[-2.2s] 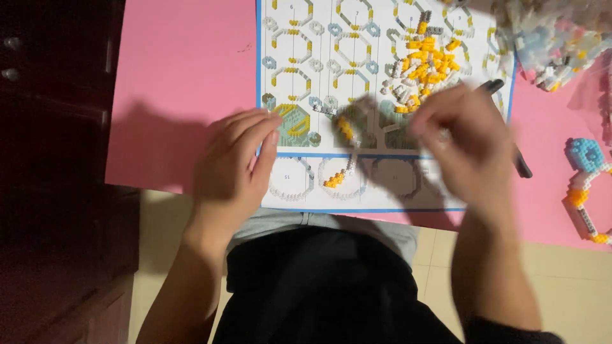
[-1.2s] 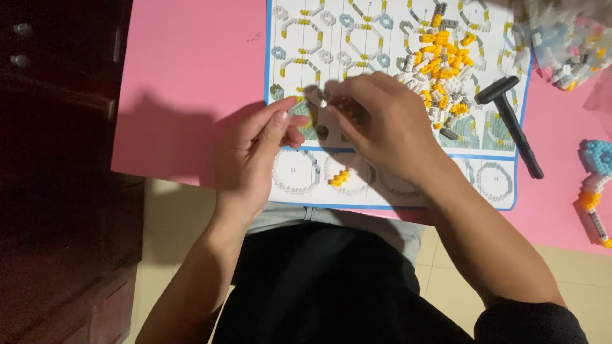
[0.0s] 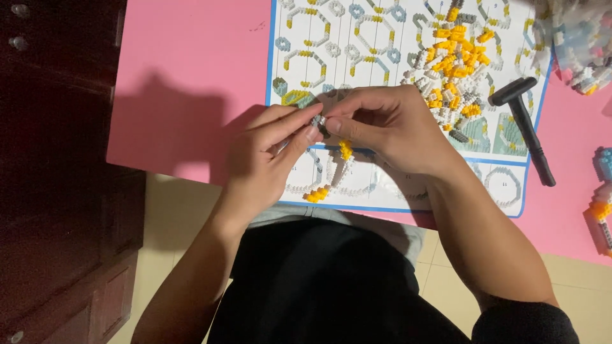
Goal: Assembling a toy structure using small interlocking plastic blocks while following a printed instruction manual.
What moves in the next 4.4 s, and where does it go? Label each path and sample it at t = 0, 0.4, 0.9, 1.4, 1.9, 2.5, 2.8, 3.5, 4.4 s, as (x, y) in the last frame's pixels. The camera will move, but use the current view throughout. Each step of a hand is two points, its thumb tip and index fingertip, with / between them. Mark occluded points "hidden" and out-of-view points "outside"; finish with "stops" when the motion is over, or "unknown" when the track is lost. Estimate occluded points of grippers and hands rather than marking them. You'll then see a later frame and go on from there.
curved yellow, white and grey block assembly: (345, 149) (346, 150) (347, 151) (347, 152) (347, 153) (349, 154) (348, 153) (349, 158) (356, 162)
left hand: (312, 132)/(318, 106) (313, 133)/(319, 106) (314, 133)/(320, 107) (315, 137)/(320, 108) (316, 137)/(323, 111) (318, 137)/(327, 117) (316, 136)/(325, 116) (322, 136)/(322, 128) (332, 122)/(331, 135)
right hand: (329, 124)/(322, 126) (330, 125)/(323, 125) (329, 125)/(325, 128) (332, 126)/(326, 126) (331, 127)/(327, 129) (328, 136)/(323, 132) (326, 136)/(324, 133) (333, 143)/(329, 132) (342, 145)/(340, 145)

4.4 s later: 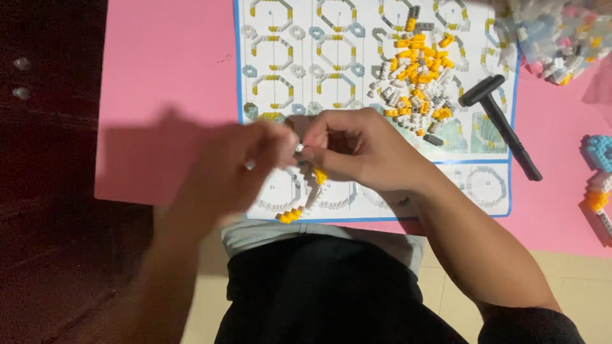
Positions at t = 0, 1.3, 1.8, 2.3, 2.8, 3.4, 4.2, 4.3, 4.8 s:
curved yellow, white and grey block assembly: (319, 176) (329, 167) (328, 164) (326, 164) (327, 165) (327, 164) (329, 165) (331, 167) (336, 174)
small grey block: hidden (297, 140) (299, 136) (299, 134) (301, 136) (300, 136) (305, 135) (306, 136) (309, 144)
small yellow block: hidden hidden (284, 131) (293, 133) (294, 135) (295, 136) (299, 137) (299, 140) (298, 150)
left hand: (288, 140)/(294, 151) (276, 44)/(272, 55) (281, 140)/(280, 121) (289, 143)/(293, 126) (291, 148)/(295, 129) (294, 149)/(297, 128) (294, 150)/(299, 129) (296, 152)/(299, 131) (349, 52)/(358, 47)
right hand: (305, 161)/(303, 160) (313, 143)/(300, 139) (305, 142)/(298, 143) (303, 144)/(297, 139) (303, 145)/(300, 141) (303, 147)/(299, 145) (303, 151)/(299, 148) (304, 151)/(302, 149) (310, 157)/(311, 159)

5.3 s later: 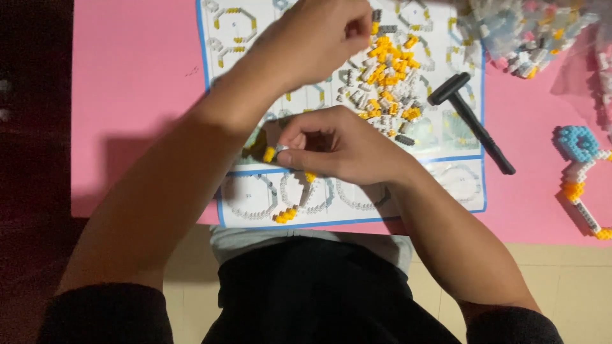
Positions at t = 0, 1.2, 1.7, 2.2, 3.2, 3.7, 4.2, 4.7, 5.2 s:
small yellow block: (269, 154) (268, 141) (273, 140) (273, 140) (275, 139) (276, 139) (275, 139) (274, 142) hidden
small yellow block: hidden (261, 139) (266, 140) (267, 140) (267, 139) (265, 139) (266, 139) (269, 143) (273, 144)
left hand: (359, 36)/(358, 44) (255, 146)/(261, 141) (260, 150)/(267, 143) (261, 150)/(270, 142) (261, 148)/(273, 142) (260, 148)/(272, 144) (262, 150)/(272, 142) (265, 152)/(273, 148) (271, 155)/(276, 150)
right hand: (280, 160)/(280, 163) (274, 149)/(272, 149) (279, 147)/(276, 144) (278, 147)/(277, 147) (279, 150)/(274, 145) (279, 148)/(274, 142) (278, 149)/(270, 143) (277, 155)/(275, 153) (278, 156)/(274, 155)

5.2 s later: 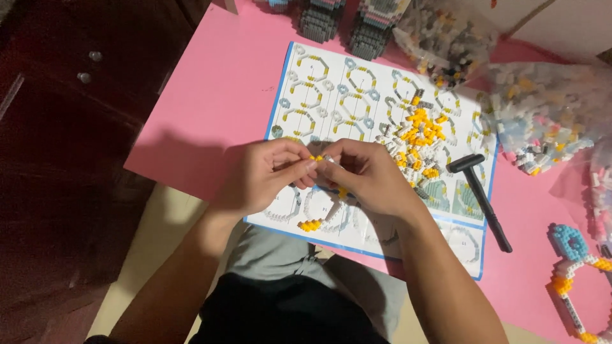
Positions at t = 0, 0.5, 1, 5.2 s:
curved yellow, white and grey block assembly: (342, 193) (339, 191) (336, 191) (356, 174)
small yellow block: (317, 159) (314, 153) (315, 152) (336, 143)
left hand: (313, 166)/(316, 165) (311, 166)/(315, 163) (311, 162)/(315, 162) (241, 167)/(238, 106)
right hand: (316, 170)/(313, 168) (316, 171)/(312, 169) (316, 166)/(312, 167) (586, 175)/(564, 150)

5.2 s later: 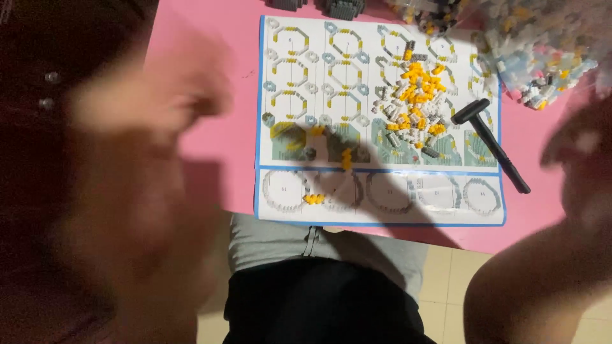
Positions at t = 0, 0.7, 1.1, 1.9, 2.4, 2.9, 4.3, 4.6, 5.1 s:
curved yellow, white and grey block assembly: (347, 159) (347, 159) (347, 159) (347, 159) (364, 164) (345, 166) (358, 174) stops
small yellow block: (312, 131) (312, 131) (312, 131) (312, 131) (332, 130) (335, 133) hidden hidden hidden
small yellow block: hidden hidden (422, 87) (331, 151) (314, 130) (319, 139) (325, 146) stops
left hand: (224, 175)/(204, 102) (314, 132)/(314, 117) (332, 137)/(332, 125) (324, 161)/(329, 140) (313, 138)/(314, 125) (318, 147)/(324, 128) (326, 156)/(328, 132) stops
right hand: (607, 98)/(575, 75) (434, 97)/(433, 84) (430, 91)/(429, 88) (339, 158)/(336, 138) (339, 137)/(341, 125) (338, 148)/(329, 141) (333, 149)/(325, 148) stops

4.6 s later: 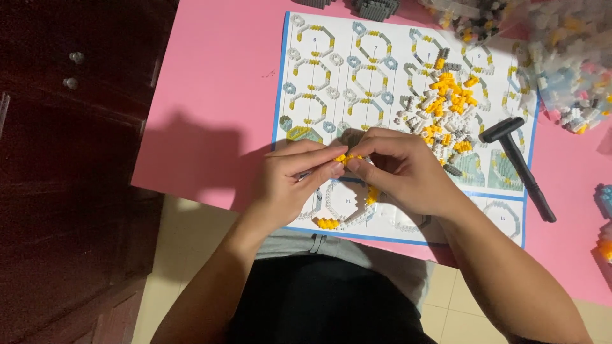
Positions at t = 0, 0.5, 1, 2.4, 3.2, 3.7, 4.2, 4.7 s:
curved yellow, white and grey block assembly: (372, 195) (373, 195) (370, 198) (384, 196) (381, 185) (381, 181) (373, 195) (376, 206)
small yellow block: hidden hidden hidden (366, 171) (300, 130) (283, 128) (279, 129) hidden
left hand: (340, 167)/(345, 144) (339, 166)/(345, 145) (341, 167)/(346, 152) (344, 171)/(352, 156) (295, 141)/(303, 124) (275, 135)/(288, 124) (271, 136)/(282, 127) (334, 171)/(329, 153)
right hand: (348, 162)/(340, 160) (348, 162)/(340, 161) (351, 163)/(341, 160) (367, 180)/(365, 164) (373, 146)/(372, 139) (352, 176)/(345, 162) (344, 186)/(327, 169) (341, 174)/(341, 155)

